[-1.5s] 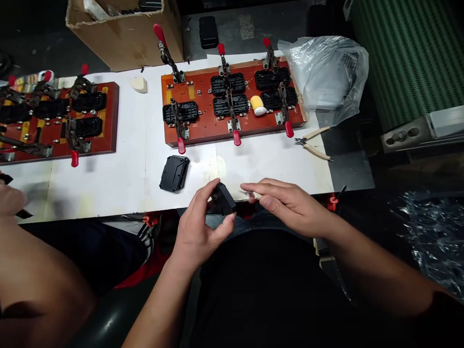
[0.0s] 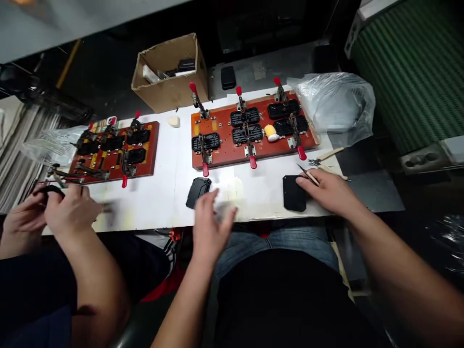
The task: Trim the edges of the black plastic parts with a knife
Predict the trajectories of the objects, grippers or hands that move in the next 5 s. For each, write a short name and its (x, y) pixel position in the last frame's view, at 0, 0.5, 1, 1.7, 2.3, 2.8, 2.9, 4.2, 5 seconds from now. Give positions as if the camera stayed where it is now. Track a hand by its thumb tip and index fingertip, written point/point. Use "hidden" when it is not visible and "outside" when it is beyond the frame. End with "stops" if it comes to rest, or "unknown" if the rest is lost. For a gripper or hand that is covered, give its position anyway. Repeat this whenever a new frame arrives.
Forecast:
craft knife: (310, 176) (290, 198) (255, 233) (276, 222) (262, 221) (260, 233) (261, 230) (300, 188) (251, 239)
black plastic cover: (198, 191) (205, 201) (240, 222) (248, 225) (243, 226) (242, 224) (243, 223) (283, 190) (284, 189)
black plastic cover: hidden (205, 196) (205, 196) (205, 196) (205, 196) (205, 196) (205, 196) (196, 193) (236, 229)
left hand: (233, 211)/(219, 191) (215, 210)/(203, 186) (244, 237)/(244, 207) (256, 235)/(240, 200) (249, 241)/(242, 207) (247, 242)/(242, 205) (248, 241)/(244, 207) (205, 197)/(187, 181) (240, 245)/(243, 213)
right hand: (294, 183)/(297, 188) (293, 202)/(281, 192) (267, 235)/(251, 230) (264, 254)/(262, 226) (265, 230)/(247, 214) (271, 236)/(252, 227) (270, 232)/(252, 223) (290, 193)/(285, 177) (259, 243)/(243, 233)

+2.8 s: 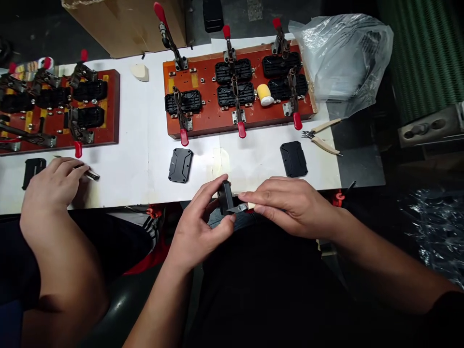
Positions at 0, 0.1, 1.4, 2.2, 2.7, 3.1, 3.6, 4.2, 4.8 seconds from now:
craft knife: (246, 206) (247, 203) (293, 159) (236, 213) (255, 167) (258, 192) (270, 176) (258, 188) (260, 195)
black plastic cover: (226, 197) (227, 196) (275, 161) (278, 155) stops
black plastic cover: (181, 165) (181, 165) (173, 163) (218, 202) (237, 216) (243, 210) (243, 210) (244, 202) (225, 188)
left hand: (232, 216)/(226, 176) (232, 215)/(228, 178) (184, 169)/(161, 150) (223, 220)/(227, 185) (239, 230)/(246, 195) (241, 226)/(249, 191) (243, 227)/(250, 193) (243, 216)/(243, 184) (230, 193)/(213, 175)
right hand: (258, 209)/(237, 199) (258, 205)/(237, 196) (282, 165)/(278, 146) (244, 217)/(226, 207) (259, 174)/(250, 166) (237, 200)/(260, 201) (242, 187)/(259, 191) (243, 187)/(255, 197) (240, 226)/(240, 199)

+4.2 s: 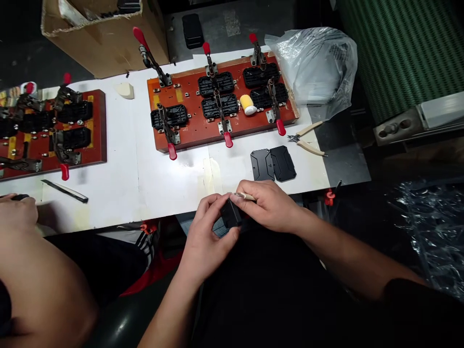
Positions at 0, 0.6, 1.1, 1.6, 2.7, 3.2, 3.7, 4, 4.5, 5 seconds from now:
craft knife: (246, 197) (250, 203) (251, 192) (232, 213) (258, 179) (265, 189) (303, 158) (269, 165) (279, 159) (258, 142)
black plastic cover: (283, 163) (283, 163) (283, 163) (283, 163) (283, 163) (283, 163) (283, 163) (260, 165) (256, 168) (255, 168)
black plastic cover: (262, 165) (262, 165) (262, 165) (262, 165) (262, 165) (262, 165) (262, 165) (262, 165) (227, 176) hidden
black plastic cover: (231, 215) (213, 203) (238, 213) (217, 204) (240, 223) (240, 218) (213, 193) (211, 181) (204, 181) (197, 181)
left hand: (235, 226)/(233, 194) (220, 205)/(203, 187) (237, 222)/(237, 195) (225, 219)/(218, 191) (242, 238)/(242, 203) (248, 236)/(241, 201) (230, 201)/(210, 190) (216, 179)/(191, 167) (242, 188)/(235, 157) (262, 183)/(255, 149)
right hand: (232, 198)/(245, 206) (232, 237)/(231, 210) (236, 197)/(239, 203) (244, 215)/(225, 209) (240, 184)/(257, 198) (239, 209)/(253, 205) (285, 167)/(290, 157) (257, 172)/(267, 154) (277, 163)/(279, 150) (237, 102)/(240, 91)

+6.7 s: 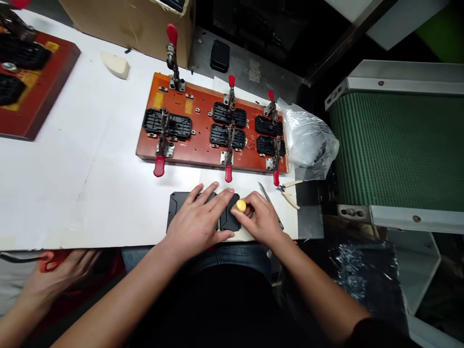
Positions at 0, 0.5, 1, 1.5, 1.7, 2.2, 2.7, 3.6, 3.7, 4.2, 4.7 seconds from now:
black plastic cover: (228, 212) (228, 212) (228, 212) (235, 215) (260, 206) stops
small yellow bottle with white cap: (241, 206) (241, 206) (243, 201) (253, 245) (274, 229) (223, 220) (222, 230) (220, 210) (221, 202) (225, 227) (218, 214)
left hand: (231, 229)/(236, 191) (233, 229)/(236, 196) (231, 229)/(235, 195) (233, 229)/(239, 197) (262, 227)/(264, 196) (209, 240)/(206, 195) (207, 232)/(208, 197) (208, 236)/(208, 200) stops
right hand: (235, 205)/(242, 204) (234, 205)/(243, 203) (244, 211)/(248, 209) (255, 246)/(256, 244) (282, 243)/(280, 226) (219, 230)/(215, 218) (218, 225)/(209, 223) (208, 209)/(217, 206) (209, 210)/(218, 208) (219, 222)/(219, 221) (214, 224)/(217, 220)

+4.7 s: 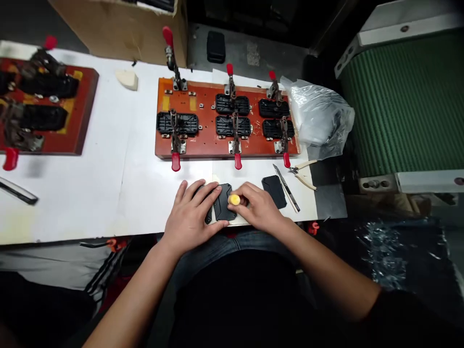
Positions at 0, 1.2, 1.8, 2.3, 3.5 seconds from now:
black plastic cover: (205, 204) (205, 204) (193, 202) (192, 200) (199, 205)
small yellow bottle with white cap: (234, 200) (215, 222) (199, 192) (198, 181) (218, 212)
left hand: (227, 219)/(224, 187) (205, 225)/(199, 192) (205, 218)/(193, 191) (204, 215)/(192, 189) (201, 215)/(193, 189)
right hand: (231, 208)/(233, 204) (215, 218)/(210, 221) (195, 197)/(198, 193) (195, 192)/(201, 189) (218, 209)/(209, 198)

